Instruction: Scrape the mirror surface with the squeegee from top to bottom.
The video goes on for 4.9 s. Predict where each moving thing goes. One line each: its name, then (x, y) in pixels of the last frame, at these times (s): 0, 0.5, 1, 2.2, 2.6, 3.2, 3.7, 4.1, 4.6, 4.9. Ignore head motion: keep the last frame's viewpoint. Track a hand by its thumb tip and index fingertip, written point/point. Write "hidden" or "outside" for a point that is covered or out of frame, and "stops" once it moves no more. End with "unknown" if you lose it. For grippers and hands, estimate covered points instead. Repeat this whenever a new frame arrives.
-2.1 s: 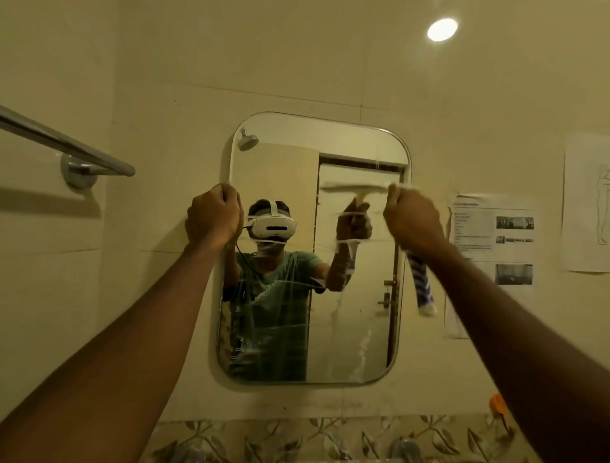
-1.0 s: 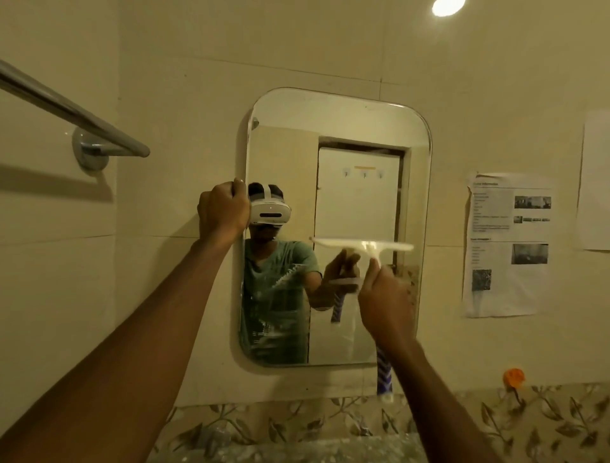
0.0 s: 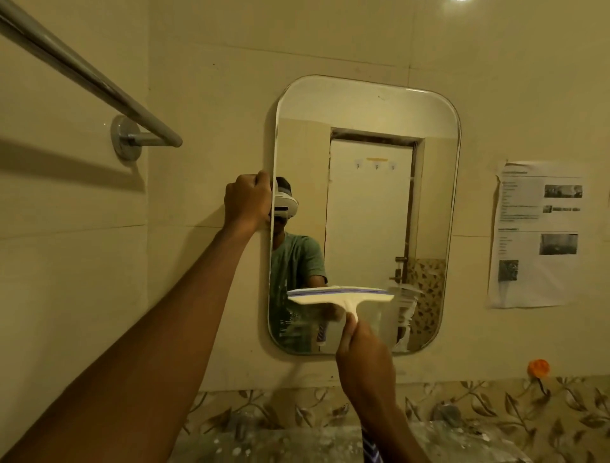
white squeegee with blue striped handle: (351, 313) (333, 249) (331, 294) (355, 339) (350, 251) (372, 314) (334, 337) (370, 288) (382, 258) (381, 283)
left hand: (260, 169)/(269, 195) (257, 168)/(270, 190) (265, 186)/(268, 207) (255, 236)/(268, 255) (256, 236)/(269, 255) (255, 241)/(269, 259) (254, 253)/(272, 271) (254, 251)/(273, 270) (254, 253)/(269, 268) (254, 251)/(268, 269)
right hand: (349, 315)/(341, 329) (321, 255)/(325, 263) (325, 302)/(328, 297) (360, 343)/(363, 336) (348, 257)/(347, 260) (370, 326)/(370, 329) (334, 338)/(347, 339) (374, 289)/(370, 303) (371, 265)/(368, 268) (376, 281)/(369, 293)

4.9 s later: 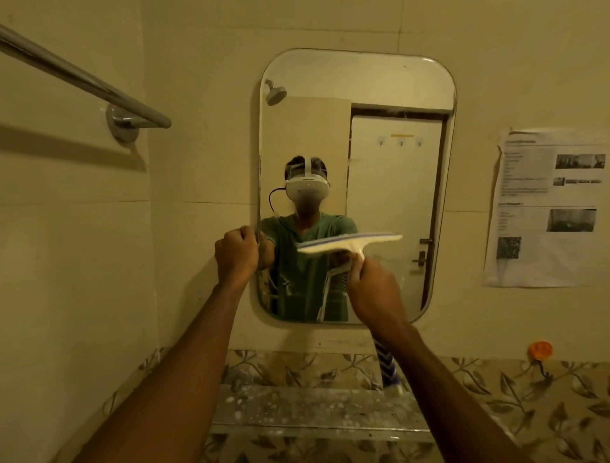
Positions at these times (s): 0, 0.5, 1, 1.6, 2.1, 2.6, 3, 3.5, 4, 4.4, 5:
white squeegee with blue striped handle: (359, 256) (347, 282) (290, 308) (384, 314) (400, 284) (398, 239) (392, 306) (388, 304) (360, 179) (343, 296) (327, 235)
left hand: (242, 225)/(257, 241) (241, 227)/(255, 243) (243, 244)/(258, 258) (242, 243)/(257, 258) (241, 245)/(256, 258) (239, 245)/(253, 259) (240, 245)/(254, 258) (241, 244)/(253, 257) (241, 243)/(254, 259) (242, 242)/(258, 258) (235, 234)/(258, 257)
right hand: (353, 254)/(348, 265) (341, 285)/(337, 297) (287, 305)/(300, 307) (383, 319)/(389, 320) (397, 288)/(389, 296) (398, 234)/(386, 249) (391, 305)/(378, 323) (387, 302)/(374, 317) (355, 168)/(346, 189) (344, 295)/(331, 308) (318, 239)/(316, 247)

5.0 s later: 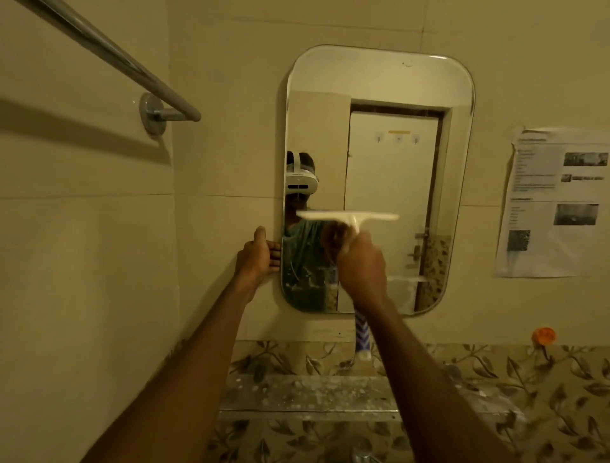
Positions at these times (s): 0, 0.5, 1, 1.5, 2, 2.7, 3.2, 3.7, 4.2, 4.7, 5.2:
white squeegee with blue striped handle: (355, 228) (345, 176) (331, 285) (334, 252) (296, 326) (366, 324) (396, 315) (391, 282) (402, 282) (408, 300) (419, 251)
left hand: (261, 227)/(283, 250) (254, 225)/(284, 251) (254, 230)/(284, 250) (259, 232)/(285, 249) (272, 249)/(284, 259) (275, 255)/(284, 268) stops
right hand: (346, 232)/(342, 239) (340, 173)/(333, 185) (325, 288)/(323, 298) (330, 254)/(326, 264) (296, 331)/(307, 333) (366, 332)/(374, 334) (396, 318)/(406, 320) (389, 284)/(387, 298) (403, 282)/(393, 302) (406, 296)/(397, 317) (418, 245)/(408, 269)

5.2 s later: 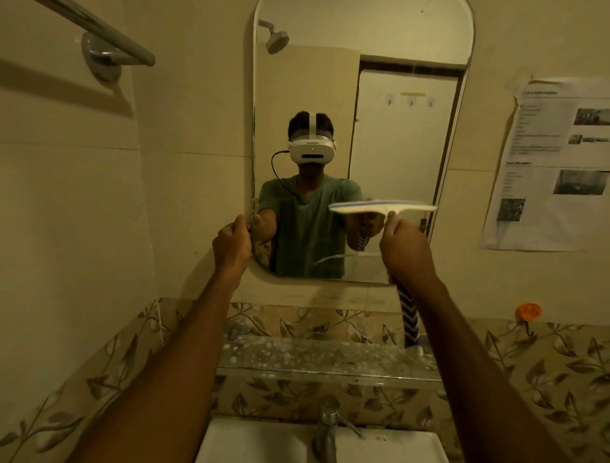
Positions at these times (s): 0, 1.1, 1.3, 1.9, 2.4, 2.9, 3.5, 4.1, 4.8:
white squeegee with blue striped handle: (393, 217) (388, 225) (394, 186) (377, 281) (306, 285) (368, 300) (313, 291) (327, 295) (412, 312)
right hand: (391, 211)/(381, 236) (390, 219)/(376, 247) (395, 170)/(386, 197) (377, 278)/(364, 299) (302, 288)/(315, 292) (365, 307)/(373, 312) (314, 303)/(320, 299) (327, 300)/(337, 305) (409, 313)/(418, 332)

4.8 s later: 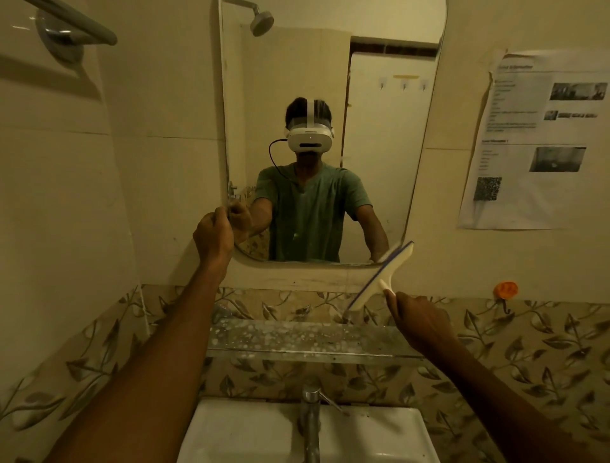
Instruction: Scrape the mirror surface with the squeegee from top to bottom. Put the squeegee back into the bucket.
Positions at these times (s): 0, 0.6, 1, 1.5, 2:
white squeegee with blue striped handle: (389, 291) (420, 325) (599, 421) outside outside
left hand: (219, 209)/(230, 220) (306, 294)/(304, 287) (489, 405)/(468, 377) outside outside
right hand: (385, 292)/(395, 311) (417, 320)/(414, 334) (595, 417)/(589, 429) outside outside

